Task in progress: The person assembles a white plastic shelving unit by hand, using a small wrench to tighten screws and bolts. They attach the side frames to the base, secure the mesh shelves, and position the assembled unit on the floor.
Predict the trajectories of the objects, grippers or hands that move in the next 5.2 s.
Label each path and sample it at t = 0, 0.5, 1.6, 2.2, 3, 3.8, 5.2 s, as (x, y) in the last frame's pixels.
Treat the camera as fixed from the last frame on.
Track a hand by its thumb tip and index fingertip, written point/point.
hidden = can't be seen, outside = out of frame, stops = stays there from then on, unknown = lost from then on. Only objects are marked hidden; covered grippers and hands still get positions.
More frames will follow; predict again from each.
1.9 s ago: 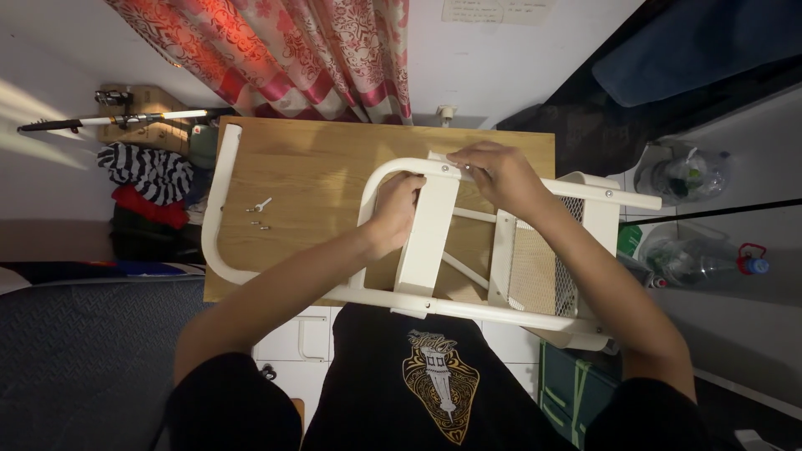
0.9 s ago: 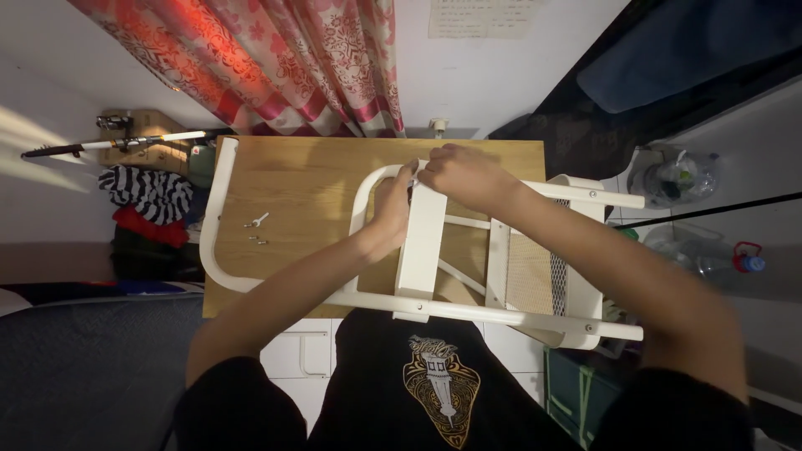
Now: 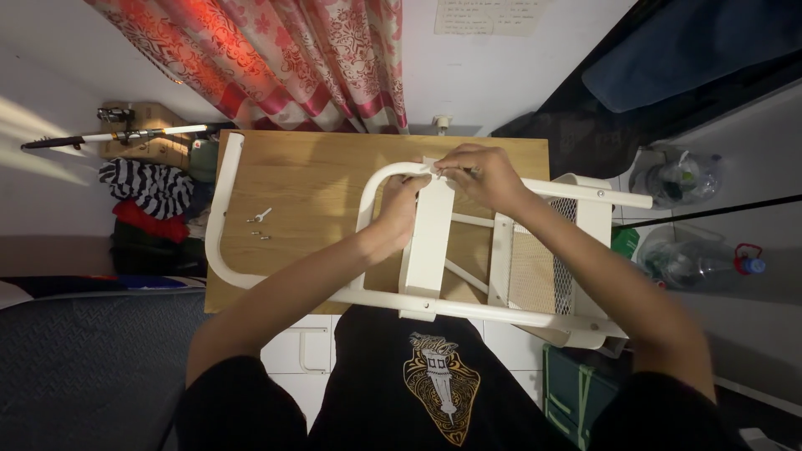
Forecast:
small silver wrench: hidden hidden (413, 180) hidden hidden (414, 193) (398, 199)
small metal hex key: (439, 173) (435, 179) (429, 178) (432, 165) (436, 175) (430, 166) (410, 203)
left hand: (428, 176)/(428, 167) (425, 170)/(430, 174) (431, 181)/(428, 166) (426, 165)/(436, 172) (426, 175)/(427, 164) (418, 180)/(420, 172) (396, 199)/(404, 186)
right hand: (446, 175)/(438, 163) (454, 177)/(443, 170) (445, 176)/(434, 163) (437, 173)/(431, 164) (457, 182)/(437, 175) (444, 179)/(432, 171) (419, 210)/(408, 198)

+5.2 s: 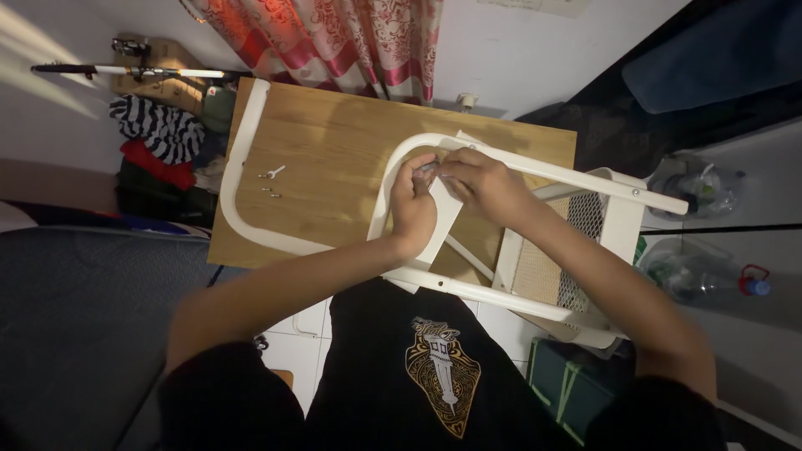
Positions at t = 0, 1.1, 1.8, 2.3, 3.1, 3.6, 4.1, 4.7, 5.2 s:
small silver wrench: (425, 172) (361, 241) (271, 239) (293, 228) (307, 228) (307, 228) (307, 228) (307, 228) hidden
small metal hex key: (440, 177) (457, 325) (302, 242) (305, 213) hidden hidden hidden hidden hidden
silver bolt: hidden (466, 138) (466, 138) (466, 138) (466, 138) (466, 138) (466, 138) (482, 157) (480, 152)
left hand: (423, 171)/(433, 158) (341, 244)/(336, 227) (256, 250)/(256, 247) (288, 225)/(284, 224) (372, 219)/(377, 213) (383, 226)/(387, 222) (337, 215)/(349, 217) (444, 167)/(457, 171) (459, 159)/(467, 174)
right hand: (448, 185)/(438, 171) (464, 318)/(459, 305) (314, 246)/(311, 244) (308, 212)/(309, 211) (324, 367)/(313, 354) (464, 252)/(460, 246) (505, 170)/(500, 160) (482, 167)/(483, 158) (483, 164)/(479, 152)

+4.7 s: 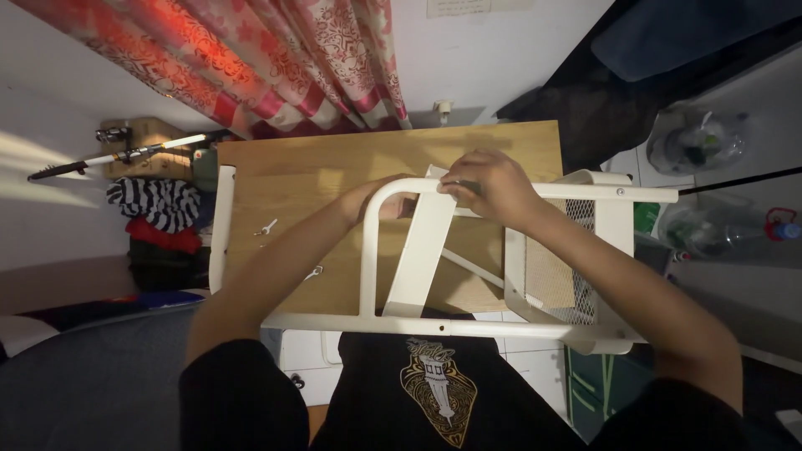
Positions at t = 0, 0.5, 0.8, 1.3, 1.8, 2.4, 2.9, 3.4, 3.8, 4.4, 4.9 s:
white mesh shelf tray: (420, 251) (418, 250) (417, 249) (412, 248) (410, 248) (406, 244) (407, 245) (404, 251) stops
silver bolt: (442, 185) (440, 180) (439, 178) (434, 179) (429, 179) (427, 179) (432, 177) (428, 181) stops
left hand: (418, 193)/(433, 193) (432, 181)/(444, 192) (428, 182)/(440, 190) (429, 183)/(438, 191) (425, 181)/(435, 189) (425, 176)/(433, 184) (421, 175)/(429, 185) (417, 175)/(428, 184) (416, 175)/(428, 184) (412, 175)/(427, 182) (383, 167)/(405, 176)
right hand: (446, 194)/(445, 185) (448, 189)/(440, 179) (449, 187)/(441, 176) (447, 187)/(437, 179) (442, 187)/(434, 180) (437, 187)/(431, 178) (439, 184)/(439, 173) (445, 191)/(430, 182) stops

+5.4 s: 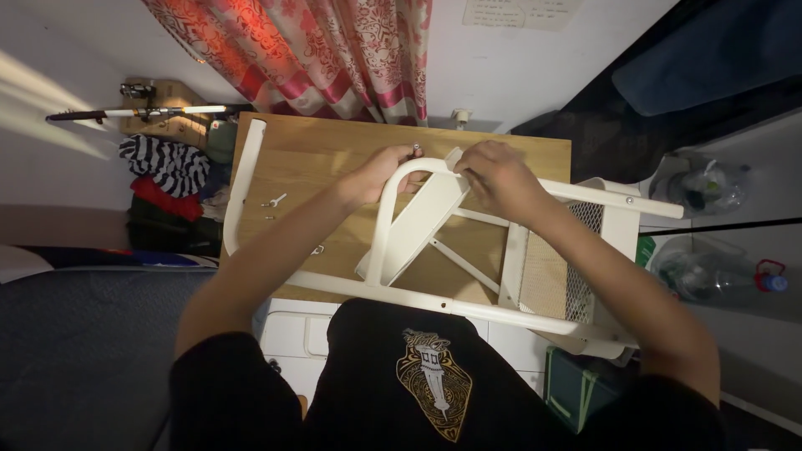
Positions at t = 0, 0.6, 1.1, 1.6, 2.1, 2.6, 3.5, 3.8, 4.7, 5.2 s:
white mesh shelf tray: (414, 228) (429, 225) (429, 225) (440, 203) stops
silver bolt: (457, 168) (465, 162) (468, 164) (488, 166) (471, 235) (451, 259) (464, 274) (458, 270) (505, 278) (551, 294)
left hand: (415, 147)/(419, 158) (424, 144)/(429, 155) (425, 139)/(430, 152) (403, 103)/(411, 121) (447, 212)/(452, 214) (432, 257)/(439, 248) (446, 281)/(445, 272) (442, 277)/(440, 267) (493, 282)/(496, 273) (545, 296)/(550, 289)
right hand: (465, 177)/(461, 169) (473, 176)/(470, 163) (473, 170)/(467, 161) (496, 162)/(489, 156) (486, 244)/(486, 230) (464, 267)/(464, 258) (471, 281)/(473, 267) (465, 282)/(469, 267) (509, 284)/(507, 277) (563, 306)/(565, 294)

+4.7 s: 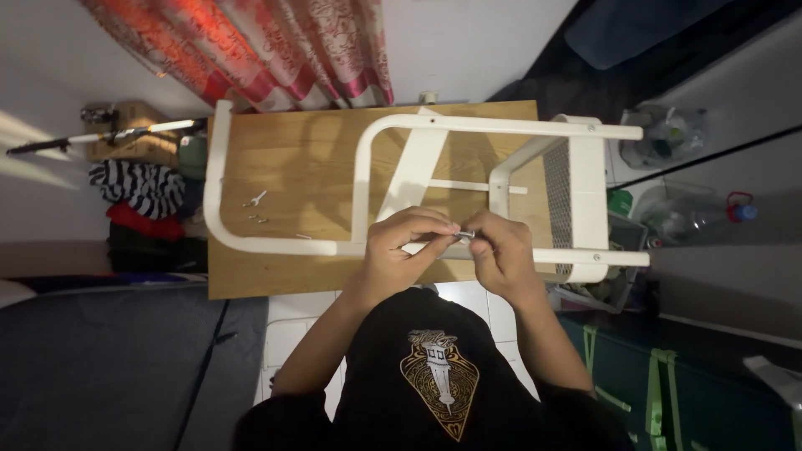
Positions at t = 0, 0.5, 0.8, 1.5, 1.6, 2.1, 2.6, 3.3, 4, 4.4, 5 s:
silver bolt: (465, 234) (515, 243) (507, 241) (423, 251) (410, 257) (315, 325) (248, 354) (230, 254) (224, 249) (225, 240) (225, 240)
left hand: (451, 238)/(451, 228) (504, 244)/(507, 235) (497, 242)/(499, 234) (414, 256)/(412, 249) (401, 267)/(398, 260) (312, 332)/(304, 321) (242, 363)/(239, 357) (222, 261)/(221, 252) (225, 261)/(221, 245) (231, 275)/(229, 259) (282, 313)/(290, 302)
right hand: (467, 237)/(467, 233) (522, 250)/(525, 240) (518, 243)/(515, 248) (431, 247)/(439, 244) (410, 251)/(419, 257) (322, 336)/(311, 325) (251, 360)/(241, 350) (232, 251)/(233, 251) (222, 247)/(224, 243) (250, 260)/(245, 249) (300, 335)/(292, 324)

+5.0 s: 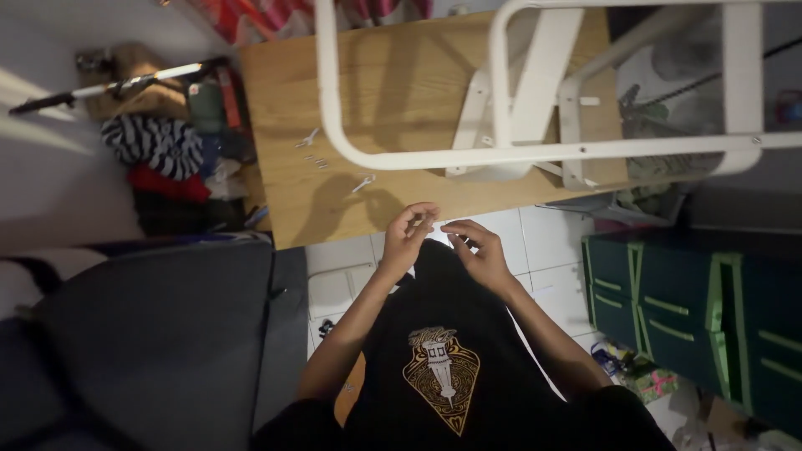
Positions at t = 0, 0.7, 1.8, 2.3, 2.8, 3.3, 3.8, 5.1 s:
white tubular shelving frame: (575, 150) (575, 150) (575, 150) (575, 150) (575, 150) (575, 150) (575, 150) (556, 146)
white mesh shelf tray: (520, 94) (520, 94) (517, 80) (441, 96) (427, 116) (423, 118) (459, 99) (459, 99)
left hand: (430, 219)/(433, 208) (495, 196)/(502, 194) (443, 159)/(449, 157) (397, 144)/(385, 135) (399, 166)/(384, 153) (388, 186)/(386, 169) (518, 203)/(533, 196) (544, 158)/(546, 137)
right hand: (454, 239)/(444, 229) (623, 222)/(614, 210) (544, 66)/(578, 3) (512, 115)/(515, 107) (476, 166)/(466, 172) (465, 183)/(456, 182) (602, 218)/(587, 203) (569, 158)/(560, 131)

